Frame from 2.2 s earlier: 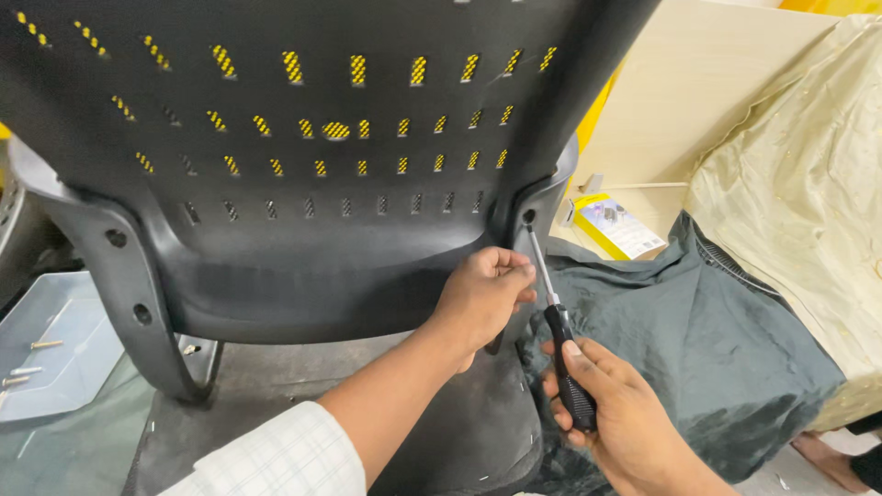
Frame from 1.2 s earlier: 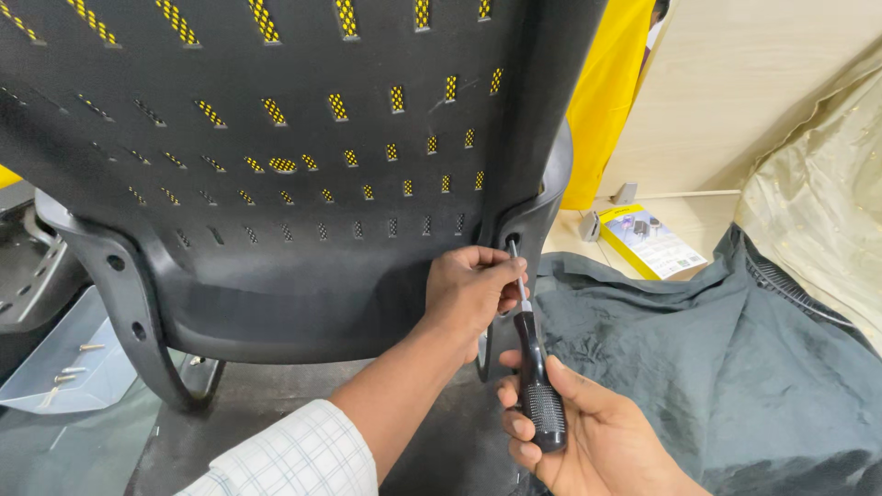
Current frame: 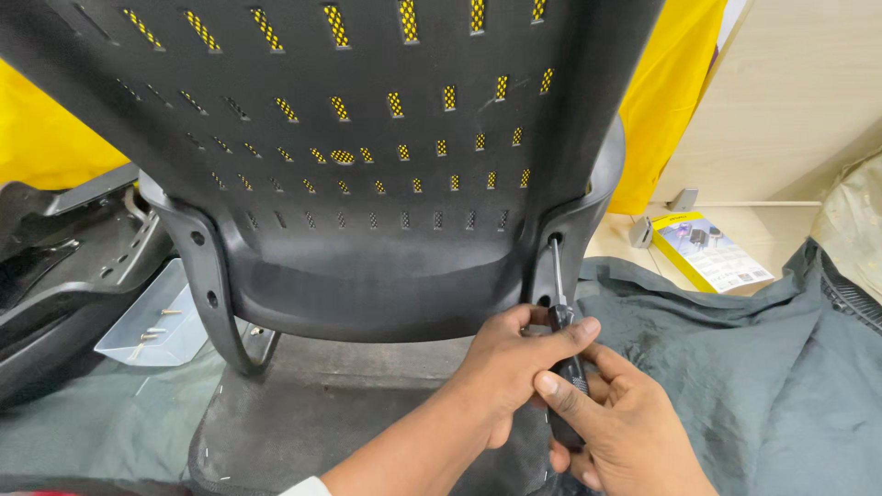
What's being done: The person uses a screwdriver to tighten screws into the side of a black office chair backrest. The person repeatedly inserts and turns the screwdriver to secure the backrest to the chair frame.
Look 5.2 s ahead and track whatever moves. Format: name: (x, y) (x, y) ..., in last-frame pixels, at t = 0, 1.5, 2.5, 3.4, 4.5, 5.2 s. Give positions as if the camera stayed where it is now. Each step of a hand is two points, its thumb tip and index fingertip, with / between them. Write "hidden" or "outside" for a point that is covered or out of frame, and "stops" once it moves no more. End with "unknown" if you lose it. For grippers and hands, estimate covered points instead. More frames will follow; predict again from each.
black-handled screwdriver: (565, 338) (573, 348) (541, 356) (546, 336) (575, 345) (542, 345)
left hand: (586, 326)/(568, 337) (559, 317)/(580, 323) (551, 325)/(568, 352) (564, 343)/(563, 350) (555, 312)/(571, 342) (548, 318)/(546, 333)
right hand: (543, 382)/(556, 352) (620, 390)/(540, 394) (617, 316)/(625, 308) (562, 231)/(536, 155) (570, 228)/(544, 173) (566, 225)/(550, 163)

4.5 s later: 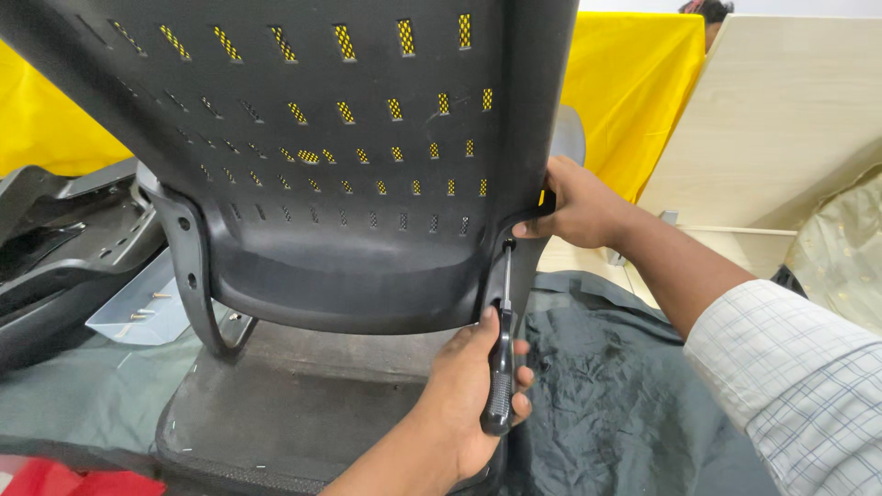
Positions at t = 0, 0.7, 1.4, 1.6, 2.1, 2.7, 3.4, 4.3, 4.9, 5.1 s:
black-handled screwdriver: (503, 342) (474, 339) (473, 331) (472, 331) (465, 327) (473, 337) (466, 334) (464, 334) stops
left hand: (487, 310)/(500, 339) (480, 315)/(481, 330) (457, 337)/(456, 321) (501, 353)/(458, 330) (469, 342)/(451, 340) (481, 360)/(461, 349) (444, 336)/(456, 347) (478, 358)/(453, 345) (466, 364)/(453, 347) (469, 360)/(455, 346)
right hand: (517, 238)/(497, 187) (512, 235)/(502, 178) stops

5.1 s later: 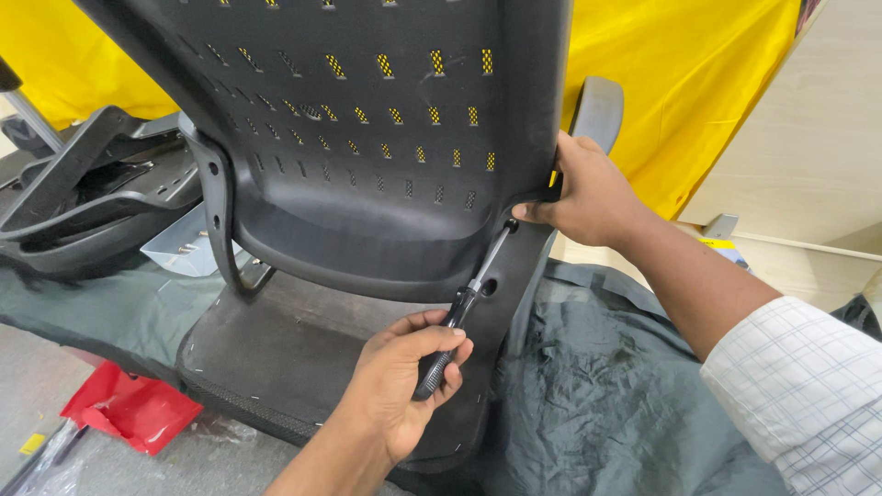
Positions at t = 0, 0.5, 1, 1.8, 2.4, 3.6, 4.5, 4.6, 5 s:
black-handled screwdriver: (458, 311) (469, 307) (474, 315) (484, 308) (474, 304) stops
left hand: (458, 330)/(449, 315) (496, 351)/(453, 315) (463, 317)/(469, 326) (473, 302)/(490, 321) (488, 338)/(459, 324) (460, 302)/(488, 317) (463, 307)/(467, 318) (458, 306)/(466, 319) (500, 317)/(466, 320)

